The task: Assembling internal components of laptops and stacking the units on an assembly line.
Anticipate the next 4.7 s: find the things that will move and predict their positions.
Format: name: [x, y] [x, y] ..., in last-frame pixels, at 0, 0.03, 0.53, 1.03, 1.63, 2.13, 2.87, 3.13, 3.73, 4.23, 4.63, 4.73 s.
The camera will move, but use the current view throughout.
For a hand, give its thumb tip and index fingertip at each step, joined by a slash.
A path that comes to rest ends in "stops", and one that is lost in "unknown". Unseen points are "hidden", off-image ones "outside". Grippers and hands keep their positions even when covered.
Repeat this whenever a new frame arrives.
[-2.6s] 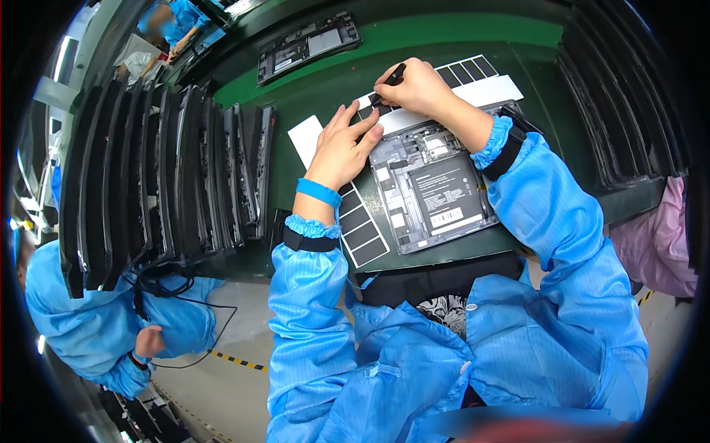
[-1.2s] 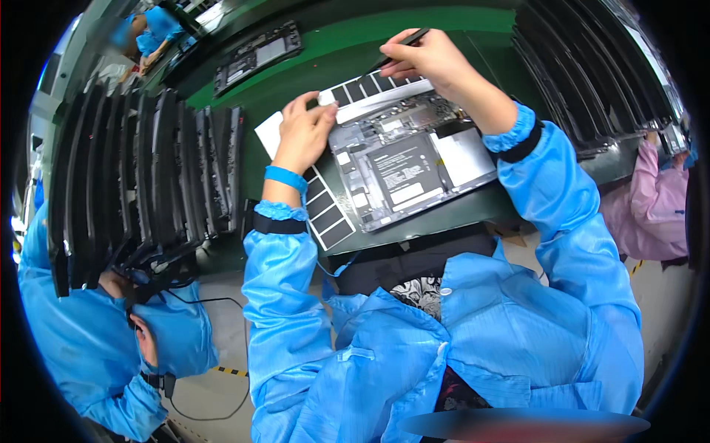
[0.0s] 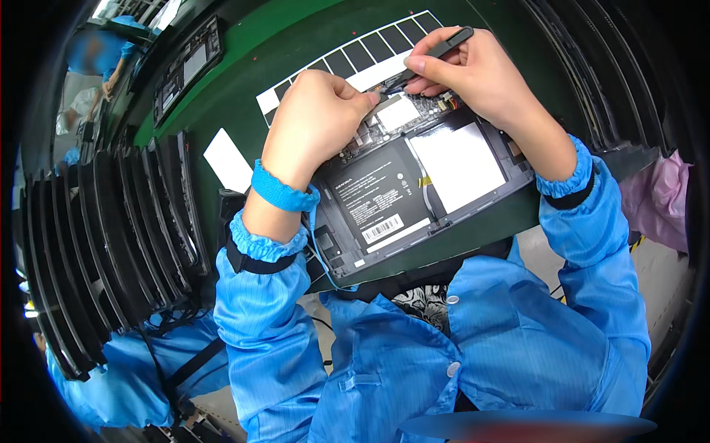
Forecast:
black tweezers: [430, 56] [430, 56] [426, 59] [428, 60] [384, 88] [269, 147] [273, 149] [270, 153] [273, 126] [269, 146] stops
left hand: [371, 98]/[355, 113] [372, 97]/[355, 114] [377, 96]/[356, 115] [377, 100]/[334, 121] [299, 232]/[264, 208] [298, 206]/[260, 185] stops
right hand: [410, 60]/[412, 61] [410, 61]/[413, 62] [407, 64]/[410, 66] [407, 60]/[409, 64] [340, 112]/[343, 104] [255, 162]/[266, 149] [259, 163]/[268, 150] [263, 167]/[264, 155] [258, 143]/[266, 131] [260, 169]/[265, 155] stops

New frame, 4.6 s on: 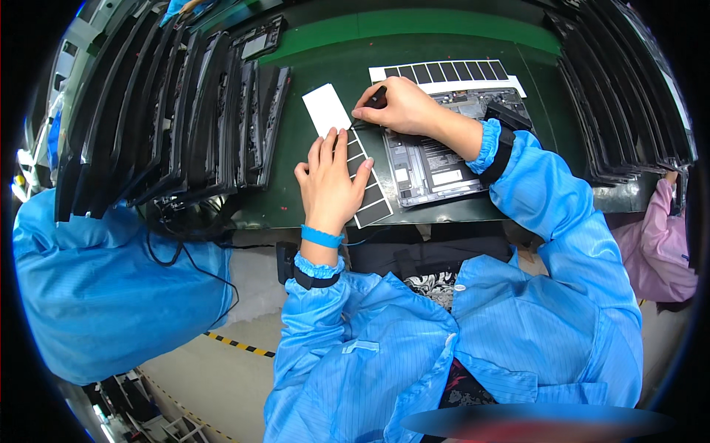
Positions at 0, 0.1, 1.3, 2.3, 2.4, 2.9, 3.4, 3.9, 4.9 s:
black tweezers: [369, 104] [369, 105] [458, 91] [458, 86] [455, 83] [356, 105] [358, 107] [391, 84] [379, 91]
black adhesive pad: [349, 136] [349, 136] [427, 110] hidden hidden hidden hidden hidden hidden
black adhesive pad: [354, 150] [354, 150] [354, 150] [354, 150] [354, 150] [354, 150] [354, 150] [354, 150] [351, 126]
left hand: [366, 162]/[340, 133] [366, 162]/[340, 132] [426, 163]/[437, 143] [443, 172]/[437, 127] [442, 168]/[435, 126] [362, 161]/[335, 138] stops
right hand: [358, 112]/[360, 106] [358, 114]/[360, 109] [447, 89]/[444, 93] [448, 84]/[444, 87] [447, 79]/[443, 82] [346, 108]/[352, 106] [347, 116]/[350, 110] [376, 90]/[378, 88] [368, 94]/[364, 93]

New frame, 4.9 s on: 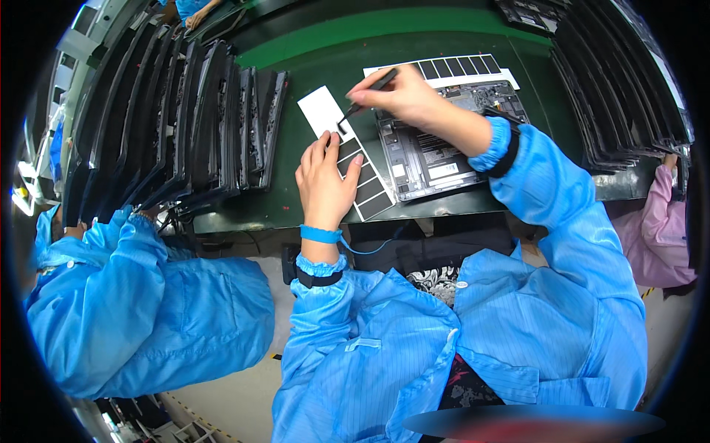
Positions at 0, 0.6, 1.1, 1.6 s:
black tweezers: [369, 92] [508, 105] [502, 93] [501, 95]
black adhesive pad: [342, 127] [474, 108] [470, 104] [468, 104]
left hand: [355, 160]/[331, 137] [448, 154]/[441, 119] [472, 166]/[480, 150] [472, 166]/[483, 146]
right hand: [359, 95]/[355, 94] [505, 96]/[495, 95] [493, 90]/[488, 93] [492, 91]/[490, 94]

